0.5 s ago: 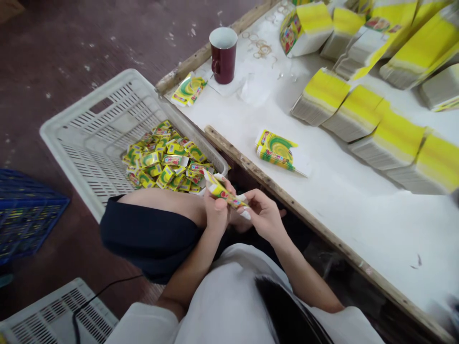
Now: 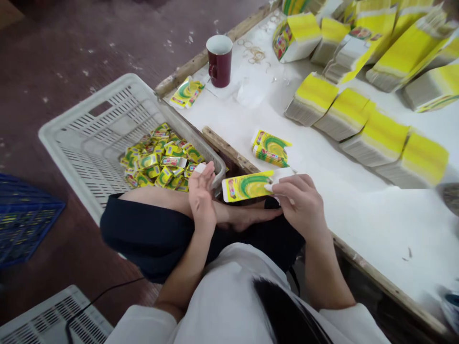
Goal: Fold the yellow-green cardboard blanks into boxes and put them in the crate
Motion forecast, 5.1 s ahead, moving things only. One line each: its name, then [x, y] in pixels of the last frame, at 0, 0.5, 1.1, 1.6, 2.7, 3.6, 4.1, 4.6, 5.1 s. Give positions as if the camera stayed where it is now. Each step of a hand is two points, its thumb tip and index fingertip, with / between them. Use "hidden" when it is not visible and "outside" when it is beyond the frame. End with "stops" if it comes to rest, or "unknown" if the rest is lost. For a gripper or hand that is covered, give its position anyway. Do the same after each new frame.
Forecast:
yellow-green cardboard box blank: [251, 185] [254, 198] [254, 192] [251, 194] hidden hidden hidden hidden hidden
yellow-green cardboard box blank: [274, 148] [274, 148] [274, 148] [274, 148] [276, 146] [212, 192] [248, 185] [250, 198] [251, 190]
left hand: [213, 195]/[212, 168] [254, 212]/[247, 182] [248, 206]/[247, 181] [248, 207]/[251, 182] unknown
right hand: [270, 191]/[264, 194] [252, 190]/[252, 175] [258, 195]/[262, 172] [261, 205]/[256, 195] [276, 167]/[283, 154] [223, 216]/[232, 198] [272, 186]/[263, 189] [247, 191]/[243, 176] [253, 196]/[254, 171]

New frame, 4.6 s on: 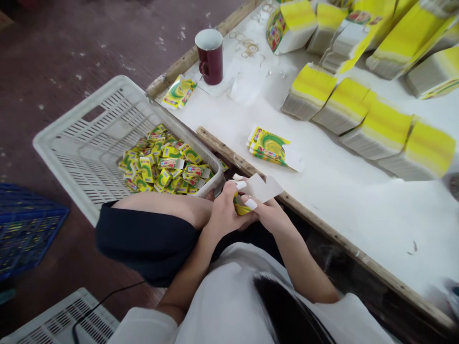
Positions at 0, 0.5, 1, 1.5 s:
left hand: [254, 209]/[243, 185] [245, 202]/[241, 181] [253, 206]/[244, 185] [254, 205]/[244, 180]
right hand: [244, 192]/[240, 176] [251, 196]/[251, 170] [248, 210]/[243, 195] [251, 197]/[245, 179]

